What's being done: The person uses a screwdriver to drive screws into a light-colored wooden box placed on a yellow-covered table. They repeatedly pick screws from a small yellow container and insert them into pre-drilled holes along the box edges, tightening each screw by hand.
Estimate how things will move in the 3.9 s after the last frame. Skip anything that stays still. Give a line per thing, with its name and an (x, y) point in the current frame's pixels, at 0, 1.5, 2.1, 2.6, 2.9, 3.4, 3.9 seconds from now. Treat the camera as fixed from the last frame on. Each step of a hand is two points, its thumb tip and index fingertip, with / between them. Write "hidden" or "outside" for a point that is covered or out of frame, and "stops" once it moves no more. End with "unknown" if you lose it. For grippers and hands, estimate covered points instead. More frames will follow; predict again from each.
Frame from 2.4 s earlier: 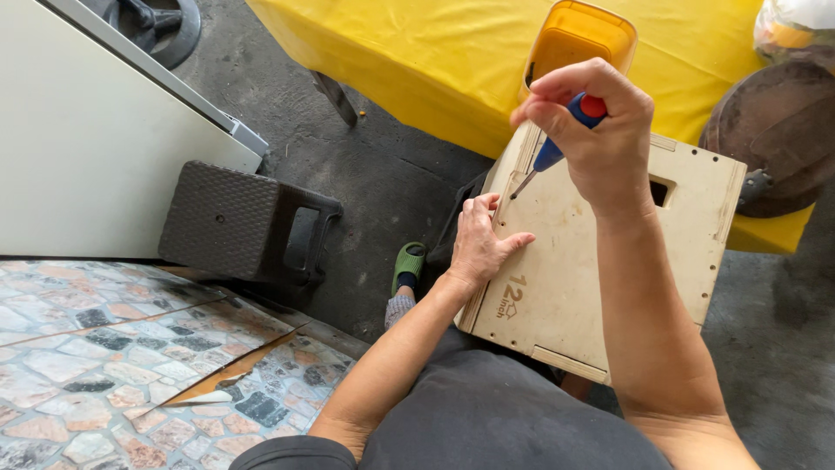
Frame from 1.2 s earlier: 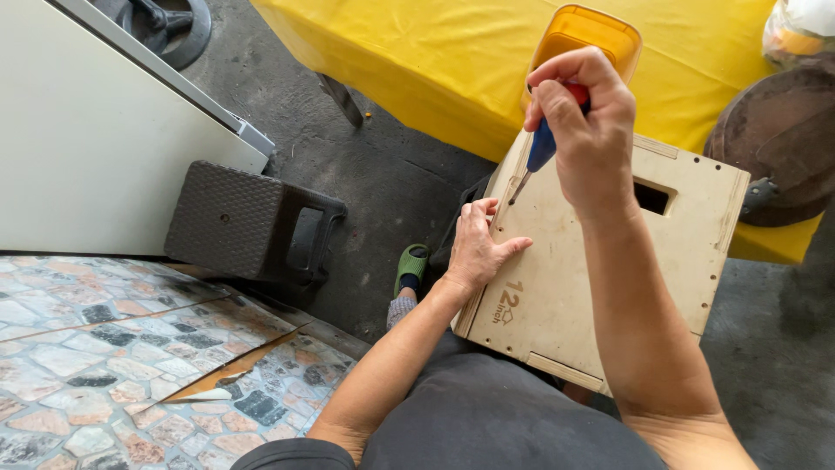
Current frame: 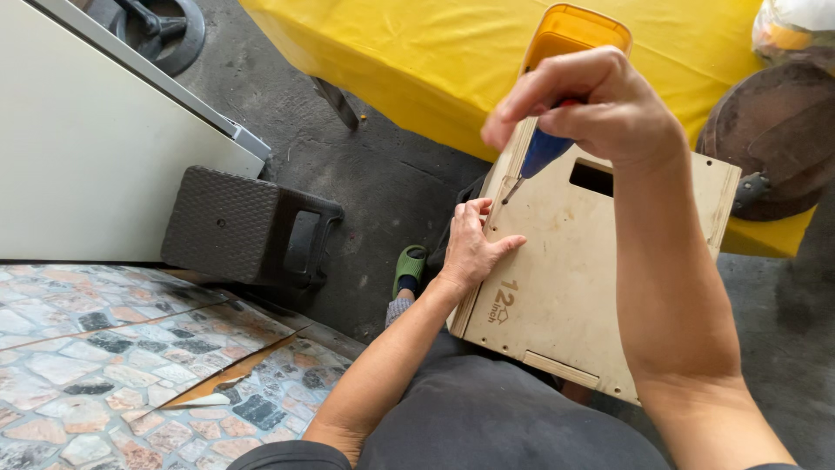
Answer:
blue and red screwdriver: (539, 154) (540, 166) (533, 158) (549, 144) (540, 175) (566, 205) (565, 298)
left hand: (524, 242)/(489, 201) (523, 243)/(490, 203) (522, 242)/(488, 202) (521, 241)/(487, 200) (521, 242)/(487, 201) (524, 240)/(486, 198) (573, 245)/(569, 210)
right hand: (543, 124)/(515, 119) (542, 159)/(502, 139) (543, 108)/(520, 109) (539, 125)/(507, 127) (592, 100)/(563, 101) (514, 182)/(463, 165) (602, 65)/(587, 55)

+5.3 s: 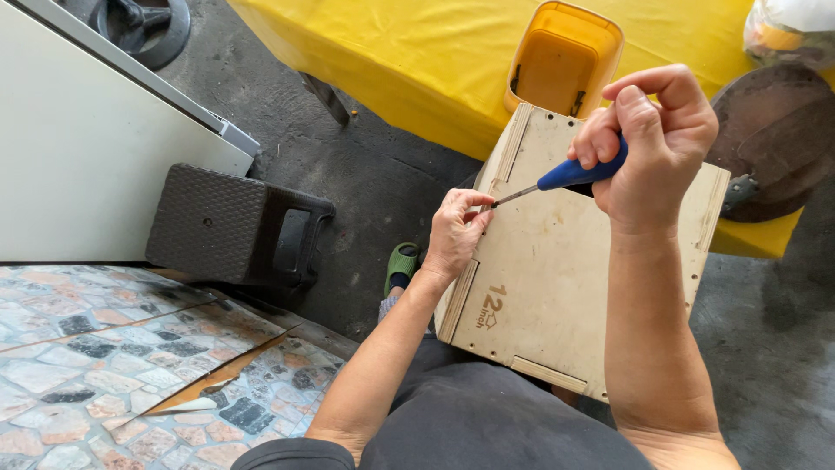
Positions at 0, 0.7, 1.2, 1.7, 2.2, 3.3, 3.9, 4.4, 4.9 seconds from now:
blue and red screwdriver: (564, 175) (507, 206) (546, 180) (524, 180) (525, 177) (527, 167) (524, 167) (533, 169) (523, 176)
left hand: (491, 212)/(492, 202) (492, 210)/(493, 201) (494, 209)/(495, 200) (497, 210)/(494, 198) (497, 208)/(493, 194) (501, 202)/(491, 198) (519, 184)/(507, 173) (499, 197)/(498, 179) (522, 201)/(501, 179)
right hand: (631, 83)/(618, 110) (537, 157)/(530, 162) (593, 100)/(580, 117) (572, 100)/(568, 114) (506, 159)/(476, 147) (499, 128)/(479, 125) (508, 112)/(486, 104) (517, 131)/(490, 141) (573, 96)/(543, 107)

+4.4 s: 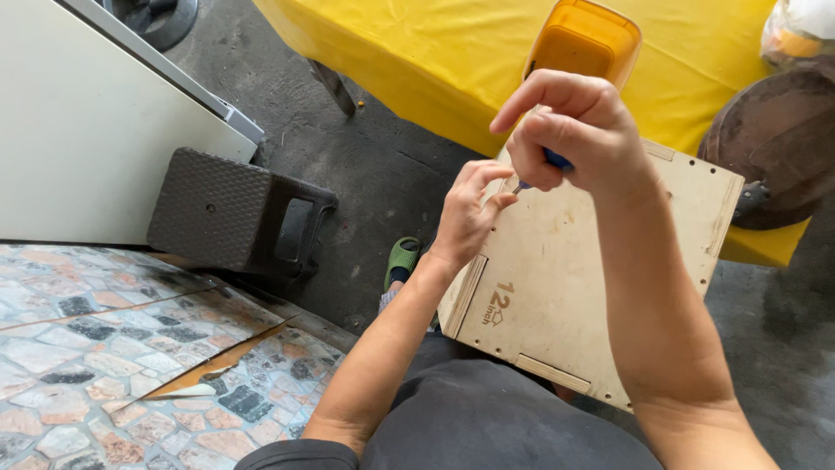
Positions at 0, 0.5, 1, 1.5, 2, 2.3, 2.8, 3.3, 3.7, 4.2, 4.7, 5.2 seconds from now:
blue and red screwdriver: (553, 159) (540, 167) (561, 144) (549, 175) (544, 165) (533, 177) (557, 182) (547, 170) (556, 167) (534, 173) (514, 181) (533, 162)
left hand: (511, 191)/(511, 172) (534, 194)/(515, 171) (542, 187)/(539, 175) (515, 217)/(495, 191) (513, 201)/(503, 190) (514, 204)/(508, 196) (513, 204)/(509, 198) (513, 206)/(506, 197) (512, 204)/(507, 196) (514, 205)/(506, 198) (512, 202)/(505, 199) (515, 205)/(500, 196)
right hand: (539, 120)/(510, 130) (596, 86)/(564, 97) (550, 164)/(495, 150) (623, 88)/(587, 103) (545, 172)/(507, 154) (554, 102)/(537, 117) (555, 168)/(514, 146) (615, 86)/(578, 99) (560, 158)/(517, 155) (573, 99)/(548, 118) (517, 144)/(492, 142) (557, 84)/(540, 101)

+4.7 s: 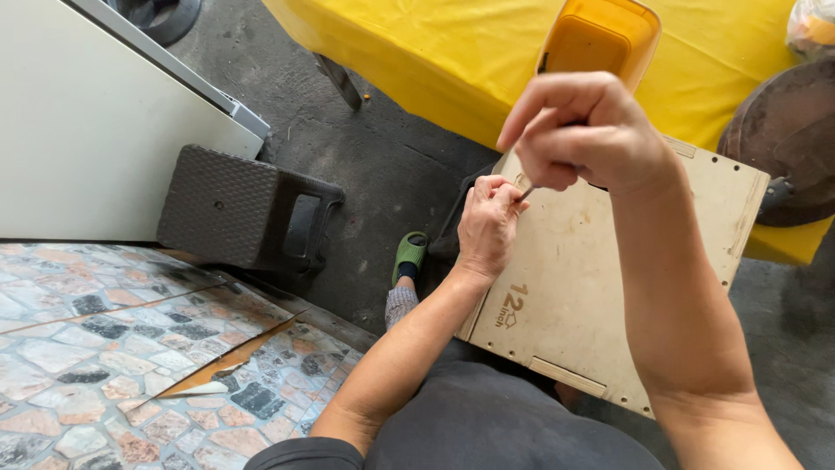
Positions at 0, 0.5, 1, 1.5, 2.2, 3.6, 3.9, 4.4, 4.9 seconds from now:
blue and red screwdriver: (535, 184) (555, 164) (548, 182) (556, 170) (559, 183) (552, 172) (575, 162) (563, 179) (571, 170)
right hand: (539, 145)/(512, 143) (583, 83)/(564, 100) (562, 152)/(538, 146) (593, 90)/(575, 98) (592, 96)/(566, 108) (566, 92)/(556, 104) (554, 180)/(524, 164) (617, 92)/(597, 108) (596, 195)/(537, 139)

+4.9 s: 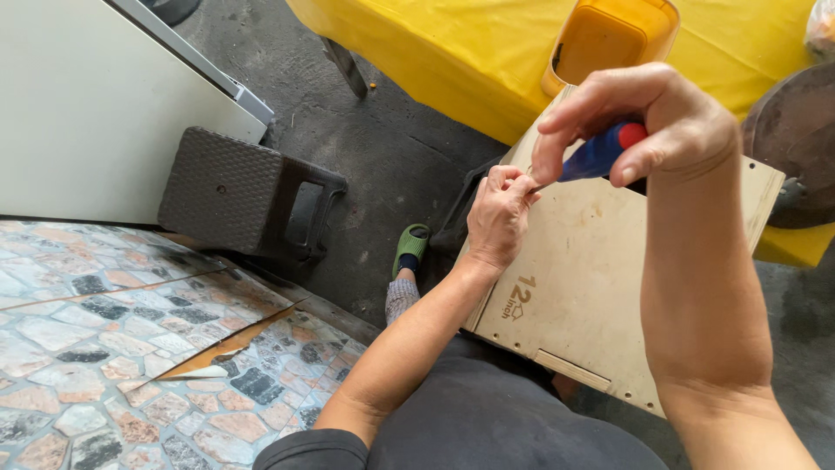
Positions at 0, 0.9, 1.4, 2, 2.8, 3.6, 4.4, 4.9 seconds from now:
blue and red screwdriver: (584, 161) (577, 168) (567, 168) (579, 163) (579, 168) (573, 174) (678, 215) (666, 287)
small black screw: (530, 195) (534, 195) (533, 193) (531, 193) (538, 192) (547, 207) (529, 294) (529, 294)
left hand: (538, 193)/(534, 189) (549, 216)/(512, 184) (550, 211)/(511, 182) (550, 210)/(509, 182) (548, 214)/(507, 184) (547, 212)/(502, 181) (482, 185)/(454, 175) (467, 146)/(461, 131)
right hand: (609, 187)/(550, 127) (605, 105)/(587, 98) (565, 127)/(557, 129) (597, 172)/(568, 164) (609, 83)/(595, 96) (610, 95)/(613, 101) (770, 131)/(749, 151) (728, 230)/(706, 241)

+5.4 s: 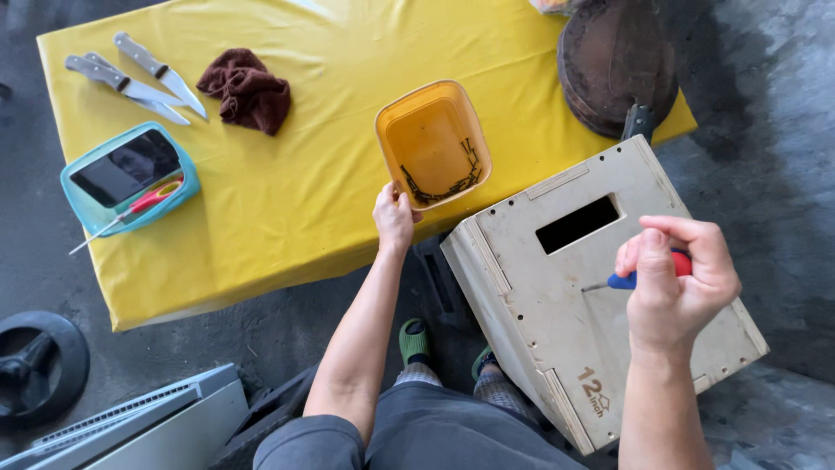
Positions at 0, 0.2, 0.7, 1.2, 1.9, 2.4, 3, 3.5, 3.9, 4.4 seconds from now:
blue and red screwdriver: (625, 279) (617, 277) (614, 277) (614, 271) (604, 268) (625, 255) (644, 258) (588, 280) (608, 286) (593, 282)
yellow plastic container: (433, 145) (440, 132) (391, 126) stops
small black screw: hidden hidden hidden hidden hidden (473, 223) (491, 272) (511, 270) stops
left hand: (405, 190)/(405, 181) (414, 183)/(413, 173) (402, 181)/(395, 158) (400, 196)/(423, 181) (425, 133)/(424, 127) (478, 231)/(480, 218) (496, 273)/(499, 267) (506, 270)/(511, 246) (487, 241)/(496, 238) (511, 268)/(511, 264)
right hand: (653, 221)/(642, 231) (639, 219)/(632, 230) (653, 219)/(644, 233) (689, 214)/(669, 229) (671, 212)/(654, 229) (712, 203)/(689, 217) (733, 218)/(709, 228) (662, 245)/(639, 256) (709, 260)/(680, 272) (690, 252)/(663, 268)

